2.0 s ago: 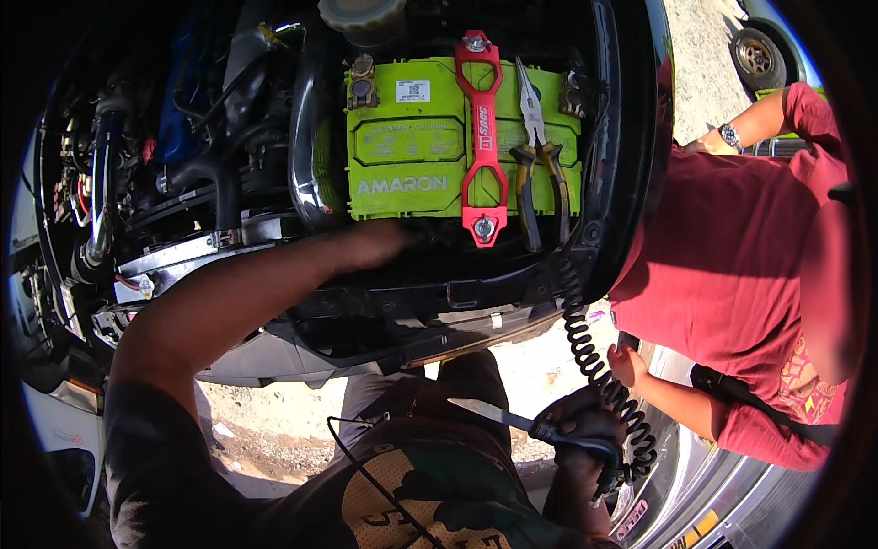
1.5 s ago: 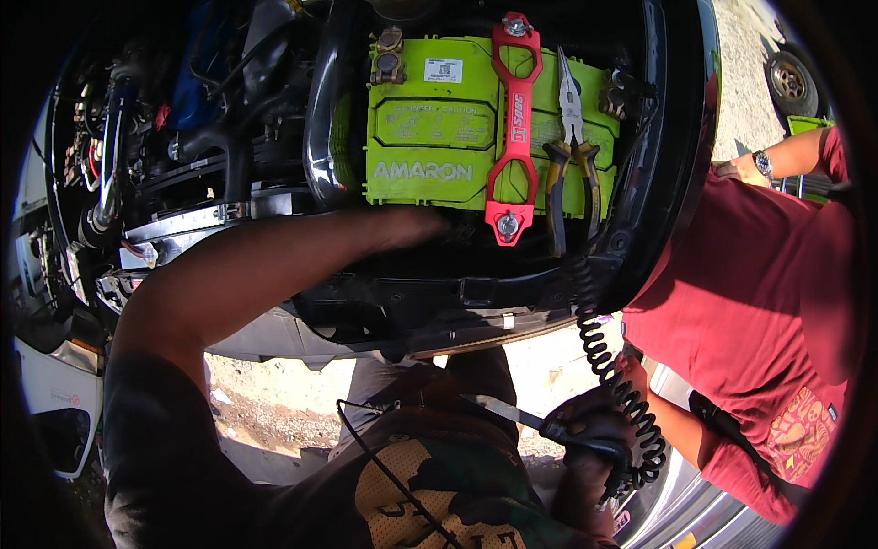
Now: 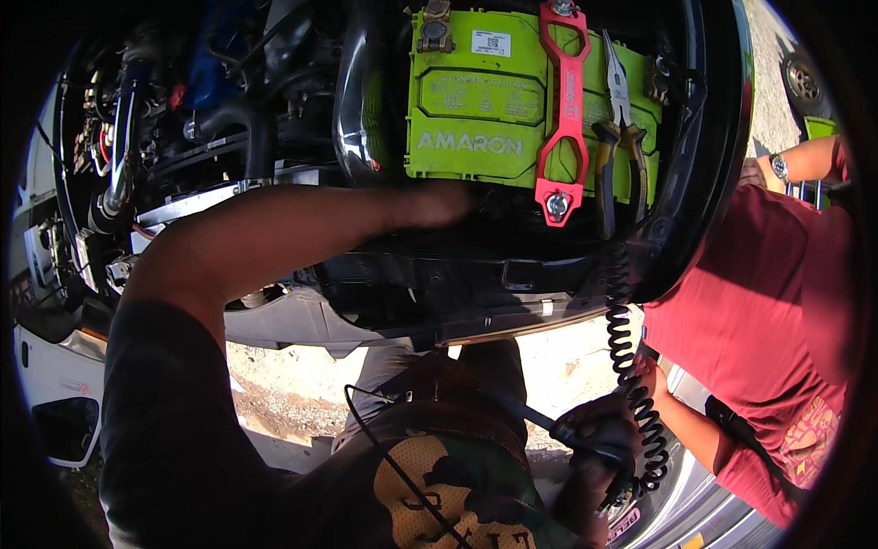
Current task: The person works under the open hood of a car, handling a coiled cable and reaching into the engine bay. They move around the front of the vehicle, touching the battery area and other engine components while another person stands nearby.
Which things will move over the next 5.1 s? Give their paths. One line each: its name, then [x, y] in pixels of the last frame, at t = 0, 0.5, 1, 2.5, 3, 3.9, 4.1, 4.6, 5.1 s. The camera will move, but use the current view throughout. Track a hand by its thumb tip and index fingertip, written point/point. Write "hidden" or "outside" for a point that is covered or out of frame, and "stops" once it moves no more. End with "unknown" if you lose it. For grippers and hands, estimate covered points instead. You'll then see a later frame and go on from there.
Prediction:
test light probe with black coiled cable: [615, 453] [621, 441] [621, 451] [589, 344] [593, 309] [559, 247] [547, 231] [584, 255] [596, 268]
left hand: [475, 213]/[470, 209] [497, 216]/[496, 218] [495, 217]/[496, 216] [504, 218]/[519, 193] [514, 217]/[527, 187] [518, 217]/[533, 193] [518, 215]/[531, 192] [512, 210]/[526, 186] [460, 206]/[438, 207]
right hand: [563, 459]/[581, 428] [570, 430]/[588, 423] [565, 443]/[590, 427] [554, 329]/[572, 317] [553, 302]/[568, 288] [528, 257]/[566, 242] [514, 243]/[557, 231] [542, 265]/[569, 262] [552, 271]/[575, 254]

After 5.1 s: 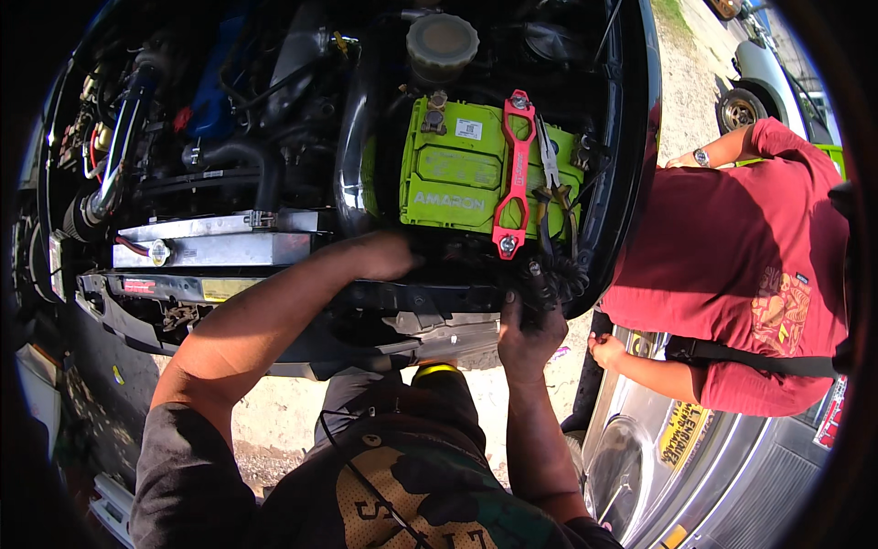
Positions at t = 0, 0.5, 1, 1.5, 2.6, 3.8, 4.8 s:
test light probe with black coiled cable: [540, 285] [570, 310] [582, 321] [573, 325] [575, 318] stops
left hand: [425, 259]/[403, 263] [372, 388]/[383, 367] [367, 394]/[372, 376] [355, 399]/[362, 382] [362, 397]/[364, 377] stops
right hand: [507, 294]/[523, 278] [530, 311]/[533, 290] [543, 319]/[553, 310] [523, 314]/[547, 305] [535, 314]/[554, 298] stops

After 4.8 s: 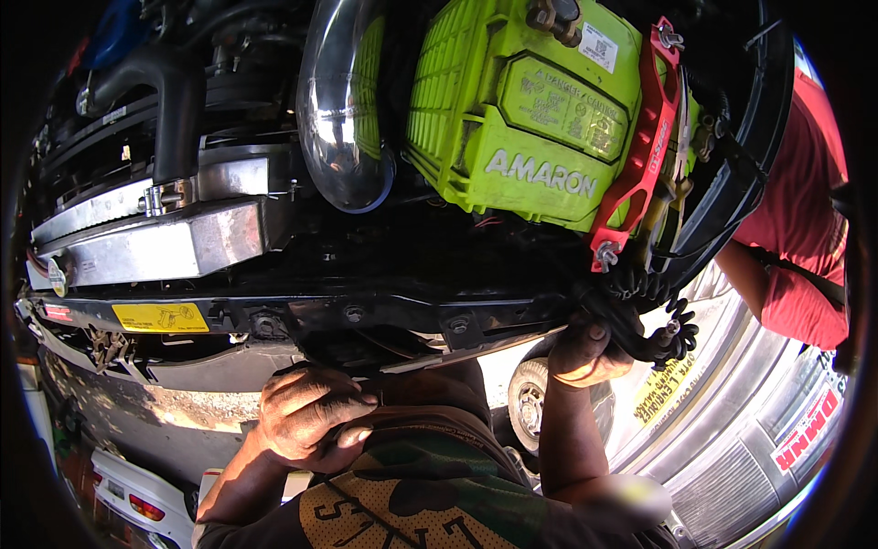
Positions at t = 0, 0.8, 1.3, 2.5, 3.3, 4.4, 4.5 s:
test light probe with black coiled cable: [638, 338] [638, 337] [635, 332] [604, 244] [606, 268] [541, 241] [541, 236]
left hand: [367, 424]/[369, 406] [367, 424]/[370, 404] [365, 423]/[365, 402] [361, 394]/[351, 363] [285, 414]/[268, 389] [259, 384]/[262, 361] [259, 383]/[262, 360]
right hand: [599, 327]/[609, 291] [599, 324]/[608, 288] [596, 324]/[592, 291] [591, 241]/[608, 215] [599, 263]/[614, 235] [520, 243]/[532, 205] [522, 243]/[533, 205]

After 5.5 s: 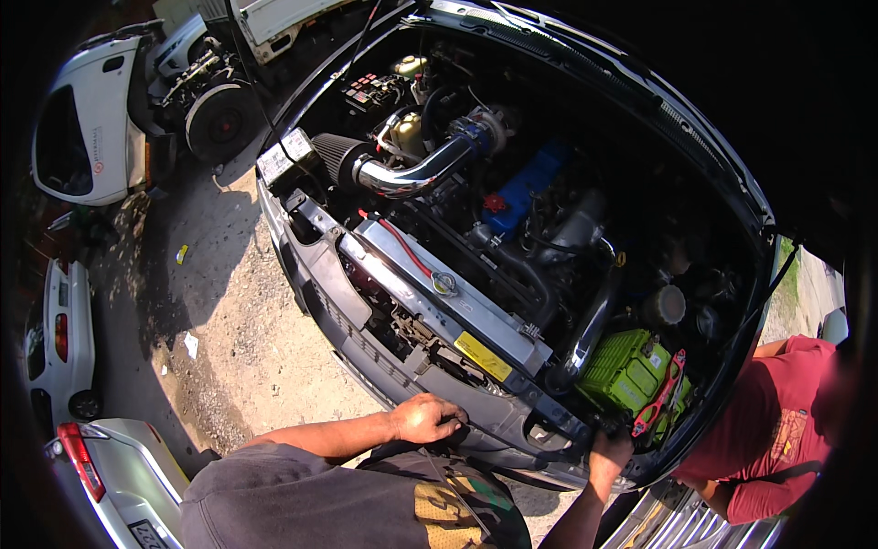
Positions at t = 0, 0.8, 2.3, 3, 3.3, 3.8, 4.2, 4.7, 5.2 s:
test light probe with black coiled cable: [612, 425] [612, 423] [643, 539] [623, 500] [566, 510] [540, 472] [277, 408] [212, 331] [251, 266]
left hand: [456, 425]/[463, 418] [314, 259]/[294, 236] [548, 412]/[571, 393] [605, 529]/[617, 499] [530, 530]/[558, 507] [488, 523]/[515, 504] [265, 434]/[274, 414] [202, 349]/[209, 331] [217, 264]/[230, 250]
right hand: [605, 428]/[614, 415] [602, 422]/[613, 416] [650, 540]/[646, 527] [647, 511]/[654, 492] [685, 393]/[698, 384] [705, 381]/[711, 370] [545, 356]/[578, 336] [387, 230]/[409, 224] [405, 150]/[417, 148]

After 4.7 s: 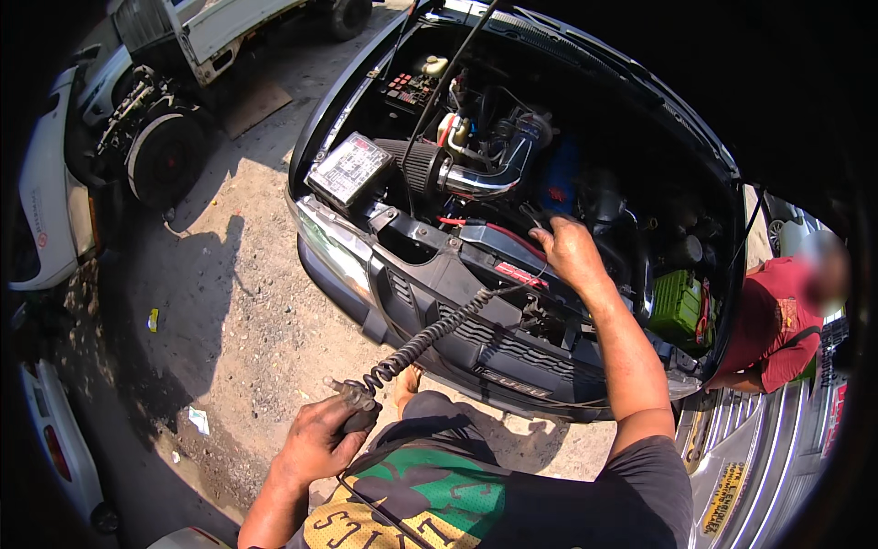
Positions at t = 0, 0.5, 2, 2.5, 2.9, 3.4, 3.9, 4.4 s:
test light probe with black coiled cable: [362, 404] [356, 314] [400, 294] [381, 277] [376, 261] [377, 253] [373, 260] [372, 269]
fuse box cover with diagram label: [350, 169] [350, 169] [356, 193] [425, 90] [427, 102] stops
left hand: [360, 433]/[364, 406] [331, 316]/[344, 293] [313, 219]/[382, 188] [401, 102]/[440, 65] [412, 107]/[436, 82] [406, 113]/[429, 92] [383, 125]/[393, 112] [367, 208]/[364, 214]
right hand: [535, 232]/[547, 223] [466, 152]/[474, 150] [381, 275]/[384, 274] [356, 257]/[372, 249] [356, 242]/[373, 230] [359, 235]/[375, 224] [354, 240]/[373, 228] [355, 244]/[367, 232]

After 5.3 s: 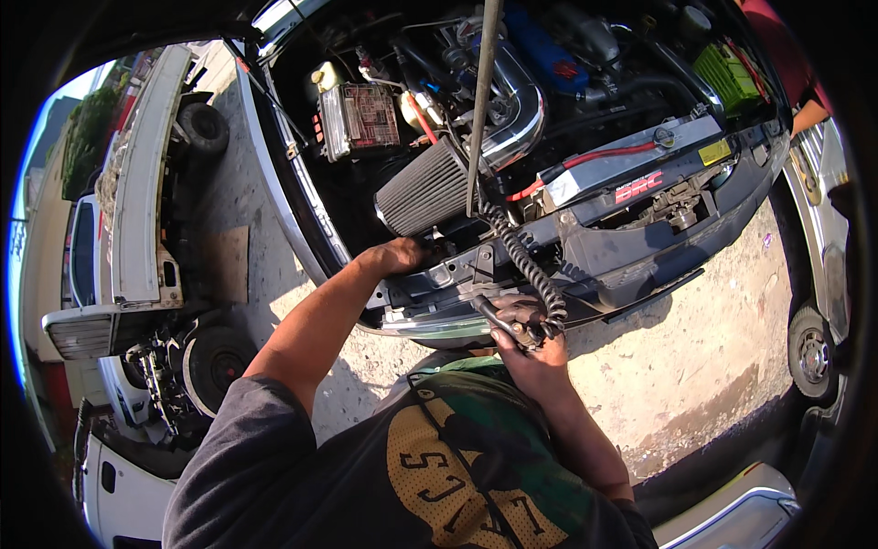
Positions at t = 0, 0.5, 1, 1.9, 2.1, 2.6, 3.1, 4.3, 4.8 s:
test light probe with black coiled cable: [528, 327] [462, 248] [519, 258] [479, 292] [471, 298] [404, 267] stops
left hand: [427, 257]/[427, 255] [438, 261]/[444, 253] [442, 254]/[447, 247] [423, 248]/[419, 249] [423, 247]/[422, 248] [426, 253]/[427, 253] stops
right hand: [496, 333]/[498, 314] [482, 273]/[477, 253] [559, 270]/[556, 254] [501, 299]/[538, 312] [503, 314]/[541, 319] [440, 257]/[447, 250] [449, 248]/[457, 242] stops

